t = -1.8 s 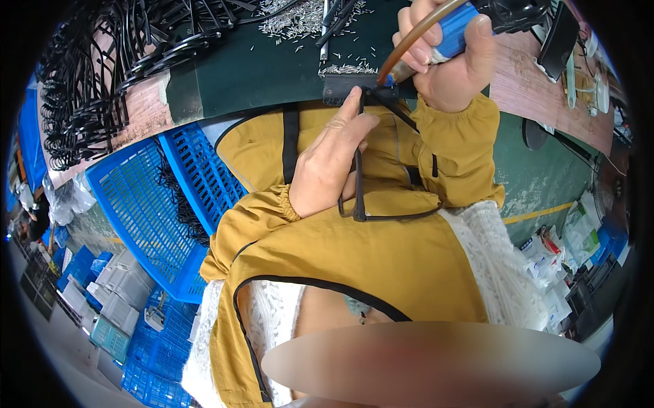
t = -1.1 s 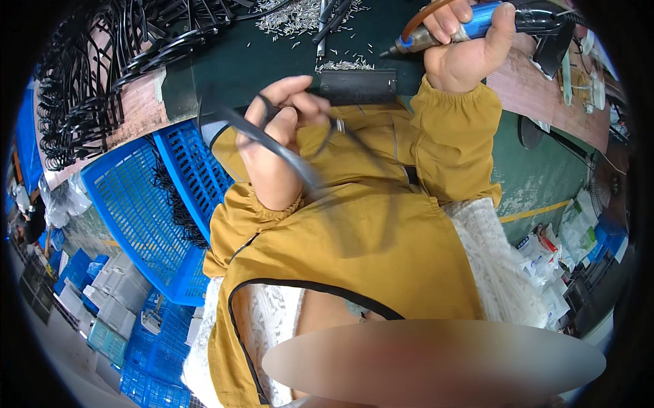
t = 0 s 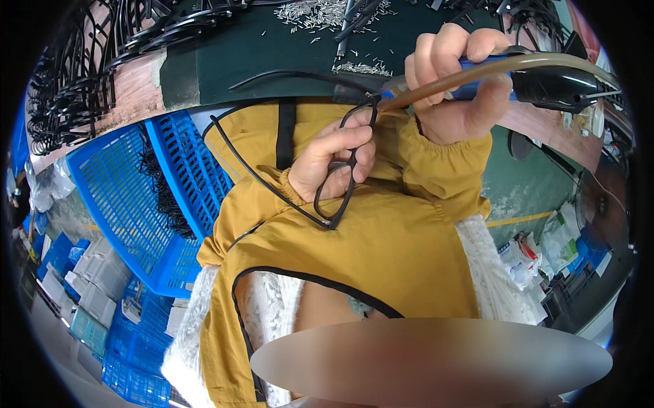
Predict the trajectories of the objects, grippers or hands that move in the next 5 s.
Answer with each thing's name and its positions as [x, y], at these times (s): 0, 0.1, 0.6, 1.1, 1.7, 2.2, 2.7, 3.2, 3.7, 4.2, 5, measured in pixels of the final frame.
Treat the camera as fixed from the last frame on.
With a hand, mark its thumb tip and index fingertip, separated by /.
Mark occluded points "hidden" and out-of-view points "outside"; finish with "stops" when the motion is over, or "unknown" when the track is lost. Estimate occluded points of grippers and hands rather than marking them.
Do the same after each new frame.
blue electric screwdriver: [485, 79] [482, 79] [491, 87] [492, 64] [517, 53] [521, 54] [525, 55] stops
black eyeglass frame with temples: [350, 160] [348, 160] [353, 155] [362, 153] [84, 125] [70, 127] stops
black eyeglass frame with temples: hidden hidden hidden hidden hidden [129, 81] [156, 76] [122, 111] [159, 166] [196, 154] [238, 177]
left hand: [363, 124]/[377, 116] [363, 125]/[379, 115] [346, 81]/[383, 119] [368, 108]/[390, 111] [90, 129]/[60, 143] [103, 78]/[91, 74] [128, 48]/[119, 36] [102, 111]/[80, 71] [97, 148]/[87, 121] [137, 118]/[143, 79] [178, 103]/[221, 67]
right hand: [519, 97]/[478, 55] [520, 96]/[478, 52] [509, 99]/[484, 60] [529, 59]/[494, 29] [532, 40]/[520, 29] [529, 40]/[521, 31] [531, 41]/[520, 29] [530, 85]/[543, 72] [236, 162]/[230, 157] [248, 174]/[252, 170] [210, 99]/[188, 79]

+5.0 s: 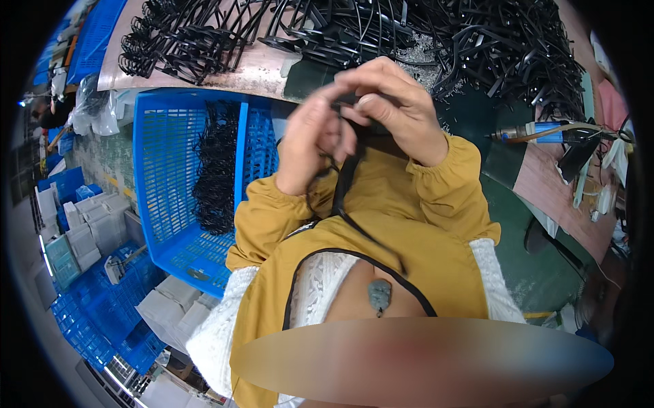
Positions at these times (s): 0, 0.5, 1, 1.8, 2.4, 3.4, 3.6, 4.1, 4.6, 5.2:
black eyeglass frame with temples: [342, 163] [214, 45] hidden hidden hidden hidden hidden hidden hidden hidden
bunch of black eyeglass frames: [322, 46] [322, 46] [304, 31] [245, 12] outside stops
pale green hand brush: [588, 102] [588, 102] [588, 102] [588, 102] [588, 102] [588, 102] [588, 102] [594, 123] hidden hidden
left hand: [324, 93]/[351, 86] [228, 41]/[229, 36] [351, 52]/[346, 40] outside/[231, 5] outside outside outside [436, 24]/[447, 8] [451, 26]/[467, 22] [432, 39]/[443, 35]
right hand: [358, 101]/[344, 81] [419, 125]/[415, 118] [412, 129]/[409, 121] [413, 126]/[409, 120] [550, 139]/[555, 131] [513, 110]/[530, 101] [542, 137]/[548, 132] [577, 165]/[582, 160] unknown

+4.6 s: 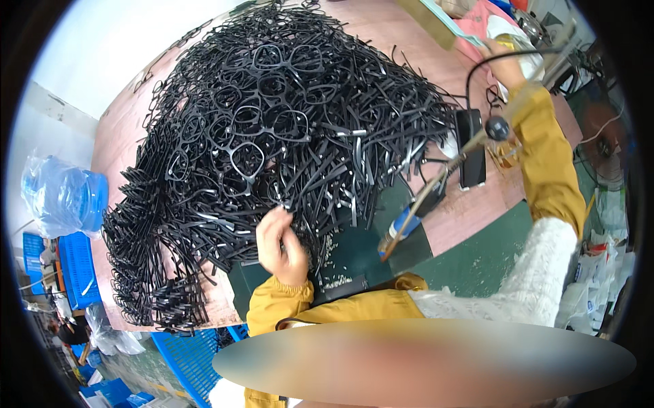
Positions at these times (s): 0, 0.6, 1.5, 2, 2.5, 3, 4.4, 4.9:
pale green hand brush: [437, 18] [310, 11] [285, 6] [241, 38] [253, 3] [271, 25] outside [369, 29]
left hand: [282, 226]/[287, 216] [282, 242]/[283, 239] [280, 241]/[284, 235] [280, 242]/[284, 234] [280, 241]/[284, 232] [281, 243]/[282, 234] [273, 244]/[277, 236] [273, 240]/[276, 234]
right hand: [478, 44]/[481, 40] [347, 12]/[350, 16] outside [308, 22]/[313, 23] outside outside outside [433, 24]/[417, 16]

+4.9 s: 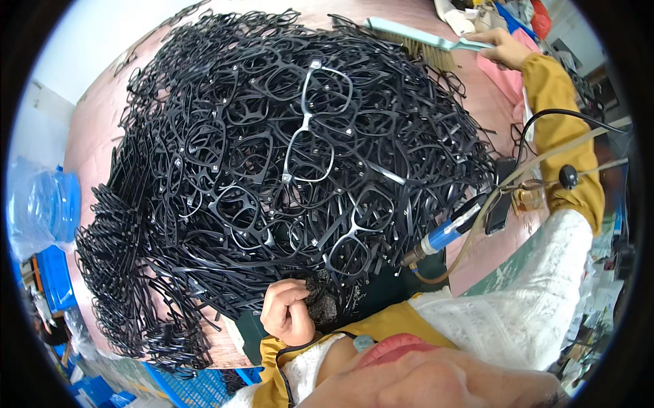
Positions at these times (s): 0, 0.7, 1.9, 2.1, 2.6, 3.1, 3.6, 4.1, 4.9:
pale green hand brush: [414, 41] [455, 55] hidden hidden hidden [458, 57] stops
glossy black eyeglass front: [307, 120] [307, 120] [279, 14] hidden hidden hidden hidden hidden hidden
black eyeglass front: hidden hidden hidden hidden hidden [408, 144] [436, 165] stops
left hand: [297, 294]/[304, 292] [294, 292]/[303, 291] [297, 293]/[305, 290] [297, 294]/[304, 292] [294, 295]/[302, 293] [296, 297]/[303, 293] [295, 293]/[301, 291] [298, 294]/[304, 290] [337, 287]/[349, 281]
right hand: [483, 52]/[466, 38] [483, 89]/[482, 78] [313, 74]/[292, 58] outside [375, 37]/[374, 34] [439, 155]/[417, 134] [442, 41]/[442, 33] [451, 77]/[444, 71] [466, 124]/[458, 111]

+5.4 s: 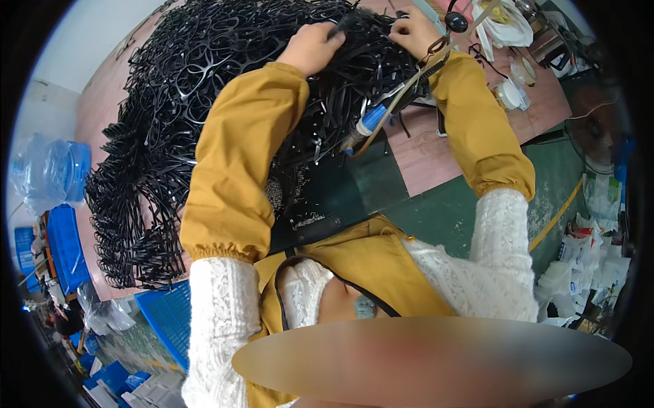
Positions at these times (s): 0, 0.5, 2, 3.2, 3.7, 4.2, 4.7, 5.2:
blue electric screwdriver: [374, 118] [374, 118] [374, 118] [374, 118] [374, 118] [374, 118] [346, 178] [343, 183]
black eyeglass frame with temples: hidden hidden hidden [271, 253] [300, 272] [304, 271] [329, 265] [306, 248]
left hand: [341, 38]/[334, 33] outside [304, 43]/[290, 28] [249, 222]/[260, 225] [280, 250]/[300, 249] [293, 251]/[306, 242] [317, 241]/[331, 238] [304, 230]/[312, 233]
right hand: [392, 24]/[392, 19] outside [393, 45]/[389, 35] [304, 271]/[301, 267] [281, 235]/[276, 237] [410, 123]/[406, 112] [351, 171]/[325, 151] [342, 185]/[320, 164]

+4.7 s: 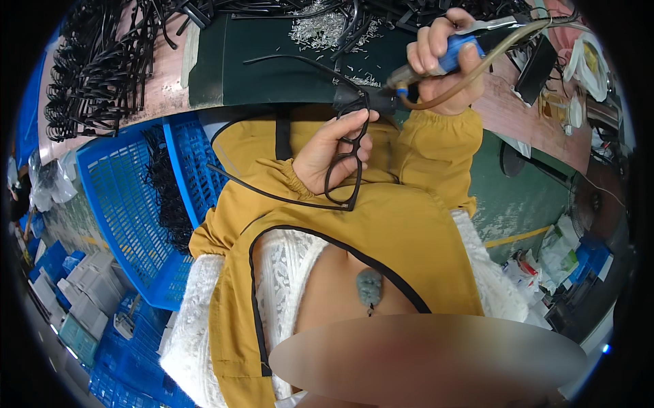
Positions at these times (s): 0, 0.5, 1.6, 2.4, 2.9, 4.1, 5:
blue electric screwdriver: [457, 53] [470, 52] [482, 55] [478, 76] [467, 70] [494, 45] [488, 61]
black eyeglass frame with temples: [358, 150] [349, 111] [359, 119] [361, 150] [357, 150] [205, 99] [175, 54]
left hand: [360, 111]/[373, 117] [361, 84]/[367, 95] [371, 97]/[377, 106] [372, 114]/[384, 115] [367, 113]/[381, 115] [185, 96]/[204, 84] outside
right hand: [480, 49]/[457, 11] [480, 51]/[461, 14] [485, 40]/[474, 22] [463, 65]/[472, 45] [436, 62]/[449, 48] [490, 37]/[490, 25] [468, 25]/[466, 9]

